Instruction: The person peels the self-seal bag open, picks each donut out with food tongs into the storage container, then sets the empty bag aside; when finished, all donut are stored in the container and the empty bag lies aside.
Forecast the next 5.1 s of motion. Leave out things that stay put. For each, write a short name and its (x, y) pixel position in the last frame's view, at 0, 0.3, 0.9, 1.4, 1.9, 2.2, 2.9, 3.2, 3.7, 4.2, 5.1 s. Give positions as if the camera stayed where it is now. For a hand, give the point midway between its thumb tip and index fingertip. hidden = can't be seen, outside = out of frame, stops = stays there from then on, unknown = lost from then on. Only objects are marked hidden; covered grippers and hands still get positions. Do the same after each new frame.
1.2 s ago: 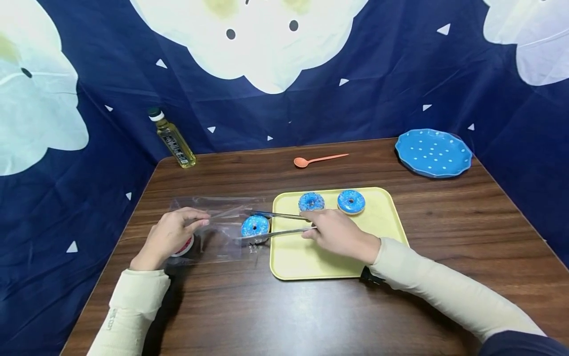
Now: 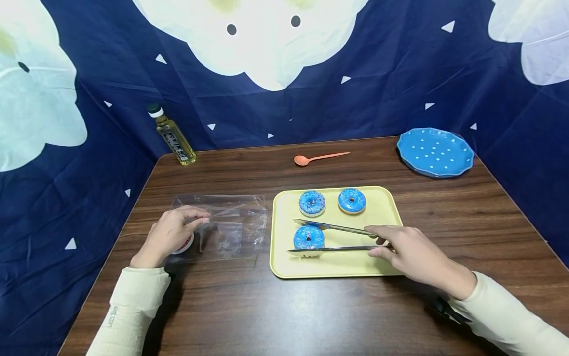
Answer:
metal food tongs: (345, 239) (348, 240) (348, 241) (347, 241) (345, 242) (337, 240) (299, 214) (284, 216) (256, 219) (234, 223) (219, 225)
right hand: (359, 240) (364, 242) (365, 243) (366, 243) (364, 243) (358, 242) (315, 217) (298, 215) (266, 216) (244, 220) (229, 220)

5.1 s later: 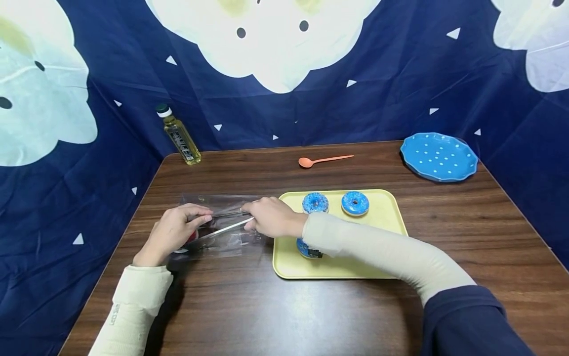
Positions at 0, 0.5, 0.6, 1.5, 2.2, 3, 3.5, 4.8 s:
metal food tongs: (224, 223) (245, 218) (249, 217) (256, 216) (291, 217) (335, 225) (369, 233) (411, 246)
red sprinkled donut: (191, 236) (208, 230) (211, 229) (225, 227) (258, 223) (293, 225) (325, 228) (358, 241)
right hand: (233, 219) (257, 213) (262, 212) (263, 214) (308, 215) (352, 226) (392, 240) (437, 253)

